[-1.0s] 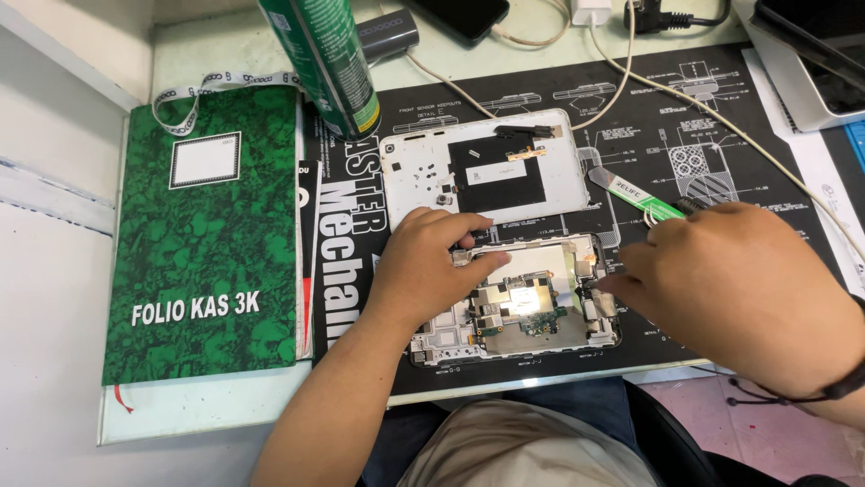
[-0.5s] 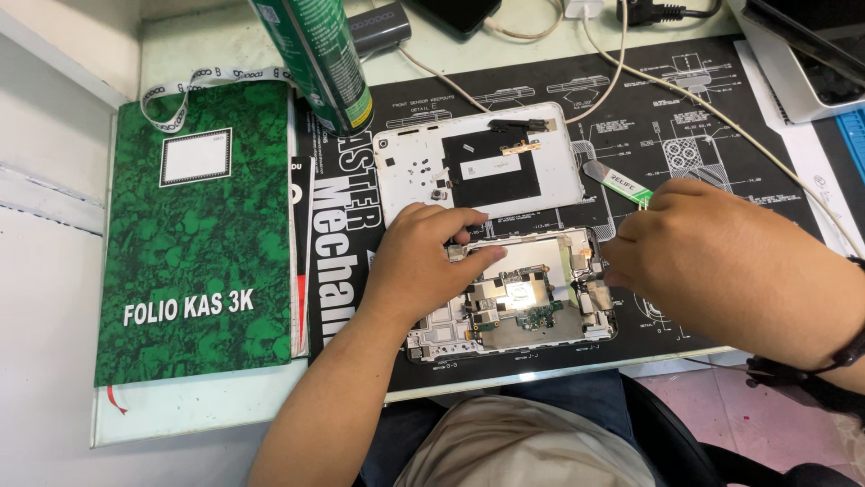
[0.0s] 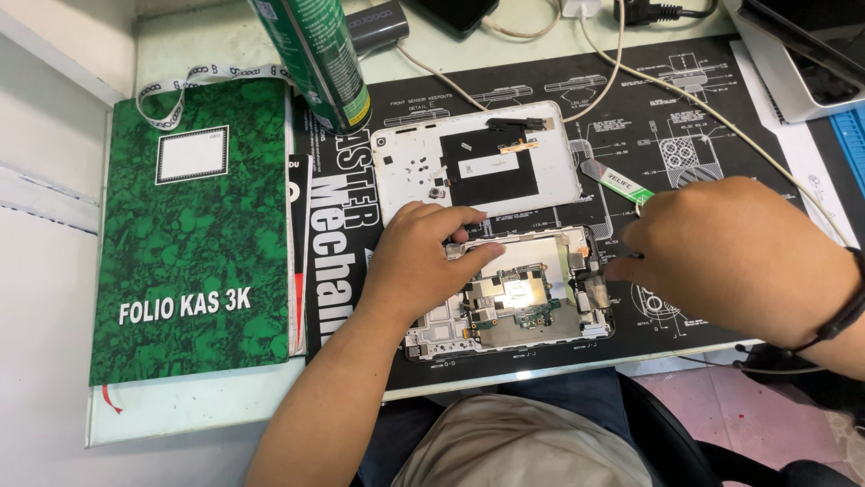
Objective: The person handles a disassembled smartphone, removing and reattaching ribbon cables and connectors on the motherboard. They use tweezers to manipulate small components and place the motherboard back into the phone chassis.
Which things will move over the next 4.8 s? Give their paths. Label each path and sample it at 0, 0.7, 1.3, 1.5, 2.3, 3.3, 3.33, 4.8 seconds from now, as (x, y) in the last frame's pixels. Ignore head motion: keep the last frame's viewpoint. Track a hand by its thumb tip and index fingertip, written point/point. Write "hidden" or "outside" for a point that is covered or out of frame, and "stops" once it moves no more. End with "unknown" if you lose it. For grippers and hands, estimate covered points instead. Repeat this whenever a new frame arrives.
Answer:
dark gray precision screwdriver: (599, 271) (594, 274) (599, 264) (613, 271) (641, 230) (545, 214) (545, 214) (652, 296)
left hand: (498, 253)/(481, 220) (496, 252)/(480, 219) (496, 252)/(479, 220) (496, 253)/(479, 221) (492, 250)/(480, 220) (484, 234)/(472, 210) (484, 234)/(473, 210) (501, 280)/(469, 268)
right hand: (620, 284)/(658, 266) (624, 274)/(615, 261) (619, 274)/(629, 248) (624, 280)/(599, 238) (642, 241)/(647, 224) (567, 197)/(560, 217) (566, 198)/(560, 219) (682, 302)/(682, 285)

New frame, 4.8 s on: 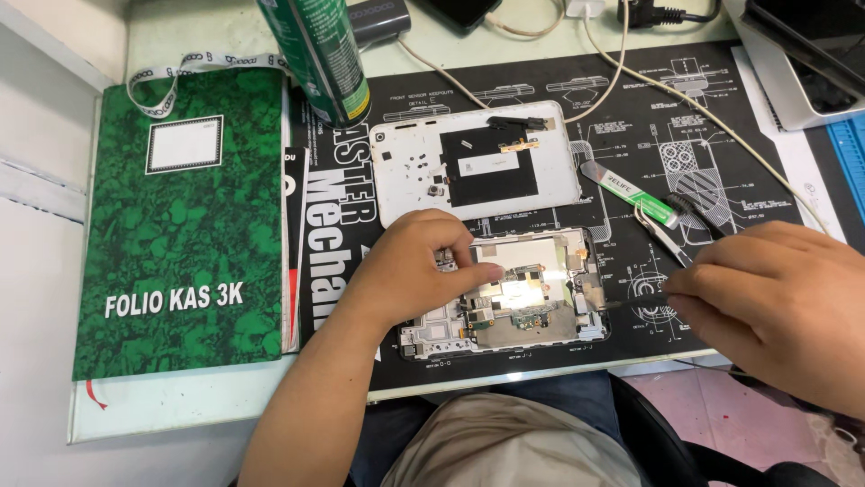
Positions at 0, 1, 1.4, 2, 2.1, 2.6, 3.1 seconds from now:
dark gray precision screwdriver: (649, 299) (644, 310) (631, 311) (625, 313) (631, 310) (611, 310) (623, 311)
left hand: (498, 278)/(465, 264) (500, 282)/(486, 239) stops
right hand: (678, 306)/(680, 289) (671, 319)/(671, 300) (662, 331)/(647, 304) (662, 334)/(650, 309) (651, 333)/(647, 303) (673, 336)/(627, 301) (674, 339)/(705, 328)

